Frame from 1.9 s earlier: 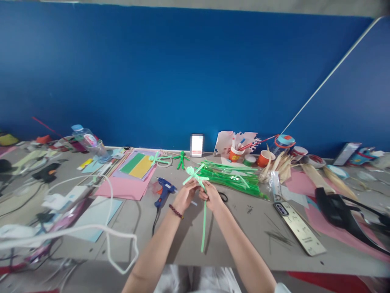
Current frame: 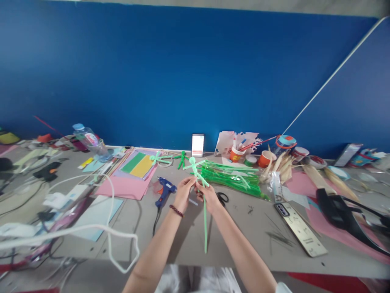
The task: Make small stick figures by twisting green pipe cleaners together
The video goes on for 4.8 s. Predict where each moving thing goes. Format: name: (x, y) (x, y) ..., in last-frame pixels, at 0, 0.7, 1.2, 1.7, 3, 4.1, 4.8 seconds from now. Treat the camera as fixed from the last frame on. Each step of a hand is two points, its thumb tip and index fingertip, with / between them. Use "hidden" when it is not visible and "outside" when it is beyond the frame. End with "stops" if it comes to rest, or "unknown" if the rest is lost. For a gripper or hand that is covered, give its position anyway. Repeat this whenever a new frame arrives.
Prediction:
light green pipe cleaner stick figure: (197, 177) (196, 178) (195, 179) (197, 178) (203, 177) (199, 178) (206, 180)
left hand: (197, 178)/(197, 181) (197, 179)/(195, 183) (197, 180)/(196, 183) (198, 179)/(200, 180) (201, 183)/(203, 186) (195, 181)/(198, 181) (203, 185)/(205, 185)
right hand: (196, 183)/(196, 185) (200, 181)/(199, 182) (194, 184)/(195, 185) (200, 182)/(200, 186) (206, 177)/(208, 181) (203, 184)/(199, 184) (208, 181)/(208, 181)

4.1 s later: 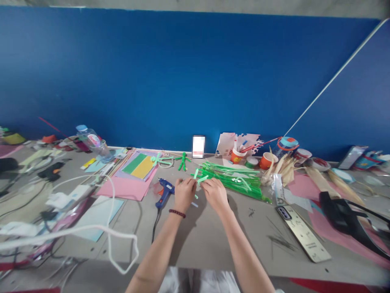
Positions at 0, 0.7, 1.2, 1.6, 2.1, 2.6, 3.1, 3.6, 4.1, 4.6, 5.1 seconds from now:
light green pipe cleaner stick figure: (199, 180) (206, 181) (198, 179) (198, 179) (206, 181) (206, 183) (205, 184) (199, 179) (198, 180) (207, 186) (204, 183)
left hand: (195, 183)/(198, 183) (203, 186)/(206, 187) (196, 181)/(197, 182) (191, 181)/(195, 179) (200, 185)/(204, 185) (203, 187)/(204, 187) (203, 187)/(203, 188) (196, 180)/(196, 183) (194, 183)/(197, 184) (205, 190)/(208, 194) (201, 184)/(201, 187)
right hand: (203, 185)/(199, 186) (209, 182)/(209, 183) (201, 185)/(200, 186) (204, 183)/(200, 184) (209, 178)/(208, 179) (208, 180)/(208, 182) (207, 179)/(208, 183) (202, 182)/(205, 188) (199, 187)/(199, 190) (209, 181)/(209, 184) (206, 183)/(207, 186)

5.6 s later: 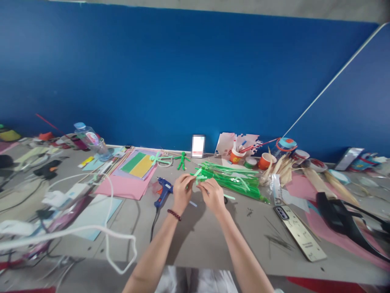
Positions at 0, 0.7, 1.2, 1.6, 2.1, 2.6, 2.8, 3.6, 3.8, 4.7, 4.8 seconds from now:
light green pipe cleaner stick figure: (197, 179) (205, 184) (196, 179) stops
left hand: (193, 180)/(196, 179) (201, 186)/(203, 188) (193, 179)/(193, 182) (194, 183)/(200, 183) (197, 182)/(198, 184) (191, 180)/(195, 181) (195, 184)/(202, 185) (193, 178)/(193, 179) (196, 180)/(197, 178) stops
right hand: (199, 186)/(197, 188) (206, 181)/(205, 185) (198, 185)/(197, 191) (205, 183)/(201, 184) (205, 181)/(202, 185) (198, 187)/(196, 189) (206, 183)/(202, 183) (200, 186)/(197, 187) (205, 182)/(202, 184) (206, 180)/(204, 183) (203, 182)/(201, 184)

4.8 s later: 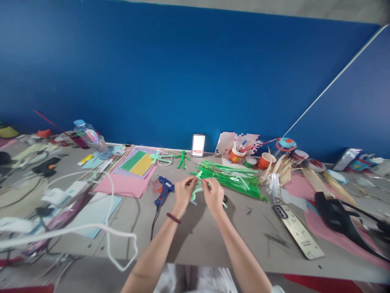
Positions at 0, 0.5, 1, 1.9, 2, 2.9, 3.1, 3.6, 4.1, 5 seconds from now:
light green pipe cleaner stick figure: (199, 179) (201, 183) (206, 183) (208, 188) (206, 188) (206, 185) (205, 181) stops
left hand: (197, 179)/(198, 179) (199, 186)/(202, 188) (200, 184)/(203, 185) (203, 186)/(205, 188) (203, 185)/(204, 187) (208, 191)/(205, 182) (205, 185)/(205, 183) (202, 185)/(203, 186) (204, 184)/(206, 182) (202, 185)/(204, 187)
right hand: (204, 180)/(202, 183) (206, 181)/(202, 183) (207, 181)/(204, 183) (209, 179)/(208, 184) (207, 181)/(206, 186) (210, 177)/(210, 177) (208, 179)/(207, 175) (207, 180)/(205, 182) (208, 179)/(205, 180) (208, 179)/(207, 176)

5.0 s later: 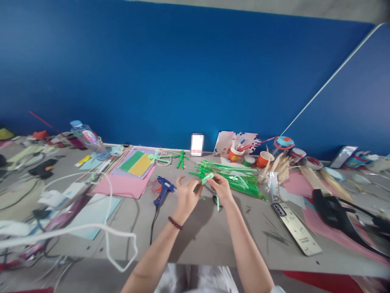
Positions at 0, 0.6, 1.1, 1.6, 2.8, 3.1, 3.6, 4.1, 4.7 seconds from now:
light green pipe cleaner stick figure: (205, 180) (207, 181) (206, 180) (205, 177) (188, 176) (191, 177) stops
left hand: (201, 184)/(203, 186) (202, 186)/(205, 185) (202, 185)/(203, 182) (188, 173)/(196, 177) (188, 174)/(189, 172) (195, 177)/(194, 178) (195, 178)/(194, 179) unknown
right hand: (207, 178)/(206, 175) (211, 175)/(210, 177) (211, 174)/(209, 174) (218, 171)/(218, 173) (195, 184)/(197, 185) (195, 184)/(195, 180) (196, 182)/(194, 183) (197, 182)/(194, 183) (194, 187)/(195, 189)

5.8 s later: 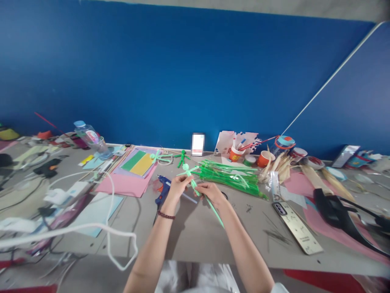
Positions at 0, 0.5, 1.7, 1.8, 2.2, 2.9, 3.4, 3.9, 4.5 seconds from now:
right hand: (195, 188)/(193, 191) (195, 187)/(192, 189) (200, 181)/(201, 189) (202, 180)/(201, 188) (201, 183)/(201, 189) (201, 179)/(200, 183) (201, 184)/(196, 182) (202, 179)/(200, 180) (201, 184)/(197, 182)

